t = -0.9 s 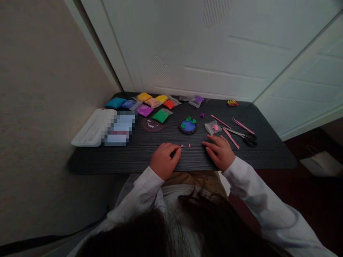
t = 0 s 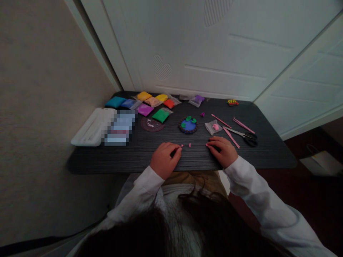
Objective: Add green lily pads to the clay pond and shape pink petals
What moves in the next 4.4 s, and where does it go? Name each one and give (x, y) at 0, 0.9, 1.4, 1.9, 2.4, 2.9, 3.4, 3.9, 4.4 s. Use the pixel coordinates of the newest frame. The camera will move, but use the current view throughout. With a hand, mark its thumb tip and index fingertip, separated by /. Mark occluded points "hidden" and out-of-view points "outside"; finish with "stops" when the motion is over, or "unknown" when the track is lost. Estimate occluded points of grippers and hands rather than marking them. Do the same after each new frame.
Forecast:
small pink clay petal: (190, 145) (190, 145) (190, 145) (190, 145) (187, 144) (183, 142) (203, 137) stops
left hand: (181, 150)/(182, 150) (181, 150)/(182, 149) (182, 146)/(183, 143) (181, 146)/(183, 144) (182, 145)/(182, 145) (175, 141)/(177, 138) (174, 140)/(177, 141) (178, 142)/(179, 139) (179, 142)/(180, 144)
right hand: (210, 147)/(207, 144) (213, 152)/(210, 140) (199, 148)/(196, 141) (192, 145)/(191, 145) (189, 145)/(186, 143) (185, 145)/(182, 141) (205, 141)/(202, 136) (207, 140)/(204, 135) (205, 141)/(202, 138)

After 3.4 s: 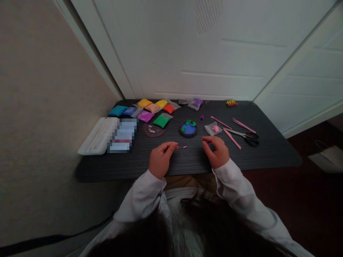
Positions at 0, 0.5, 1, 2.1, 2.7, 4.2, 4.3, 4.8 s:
small pink clay petal: (203, 140) (205, 139) (204, 140) (207, 142) (204, 149) (202, 150) (201, 150) (203, 148)
left hand: (175, 145)/(178, 146) (178, 147)/(179, 143) (179, 147)/(181, 149) (179, 144)/(186, 148) stops
right hand: (205, 144)/(202, 139) (207, 143)/(204, 138) (205, 144)/(202, 141) (208, 147)/(208, 142) (205, 151)/(203, 148) (206, 161)/(203, 150) stops

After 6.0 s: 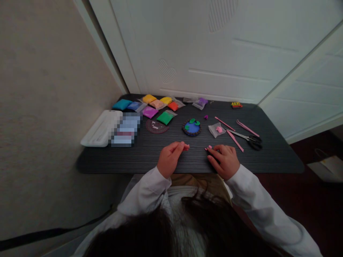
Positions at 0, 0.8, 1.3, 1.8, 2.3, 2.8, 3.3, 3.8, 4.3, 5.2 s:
right hand: (210, 157)/(207, 149) (207, 165)/(204, 150) (206, 165)/(205, 149) (205, 165)/(204, 150) (207, 161)/(207, 146) (209, 161)/(207, 150) (208, 160)/(207, 149) (205, 162)/(205, 148) stops

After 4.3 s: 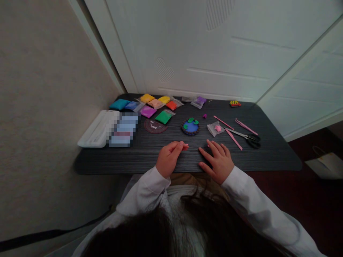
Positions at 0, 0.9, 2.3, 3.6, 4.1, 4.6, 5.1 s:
right hand: (202, 163)/(201, 149) (201, 162)/(201, 147) (202, 159)/(203, 147) (206, 156)/(204, 148) (203, 157)/(202, 148) (204, 158)/(202, 148) (211, 157)/(209, 146)

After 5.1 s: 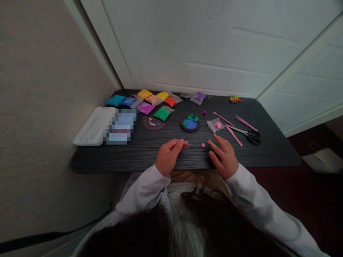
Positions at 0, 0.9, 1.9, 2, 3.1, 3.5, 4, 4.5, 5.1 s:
left hand: (183, 141)/(189, 146) (184, 142)/(189, 146) (178, 139)/(184, 141) (177, 139)/(182, 139) (188, 142)/(190, 136) (187, 142)/(188, 136) (189, 145)/(190, 139) (189, 146)/(190, 141) (191, 147)/(192, 146)
right hand: (211, 154)/(209, 142) (209, 151)/(207, 143) (204, 144)/(204, 143) (204, 144)/(203, 143) (213, 140)/(211, 137) (214, 139)/(211, 137) (223, 137)/(219, 134) stops

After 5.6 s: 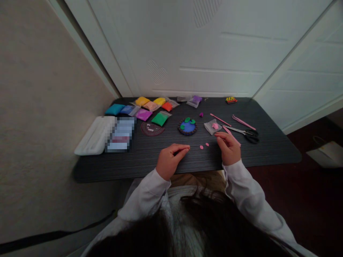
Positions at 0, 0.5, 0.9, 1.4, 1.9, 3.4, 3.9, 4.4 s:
small pink clay piece: (189, 148) (188, 147) (189, 148) (195, 148) (197, 143) (197, 152) (192, 156) (196, 150)
left hand: (187, 150)/(190, 148) (187, 149)/(185, 136) (187, 149)/(184, 135) (185, 147)/(183, 137) (185, 147)/(186, 139) stops
right hand: (219, 139)/(216, 135) (195, 153)/(190, 146) (193, 151)/(189, 147) (196, 149)/(198, 148) (199, 146)/(196, 144) (199, 169)/(196, 154) (197, 172)/(194, 156) (199, 165)/(197, 150)

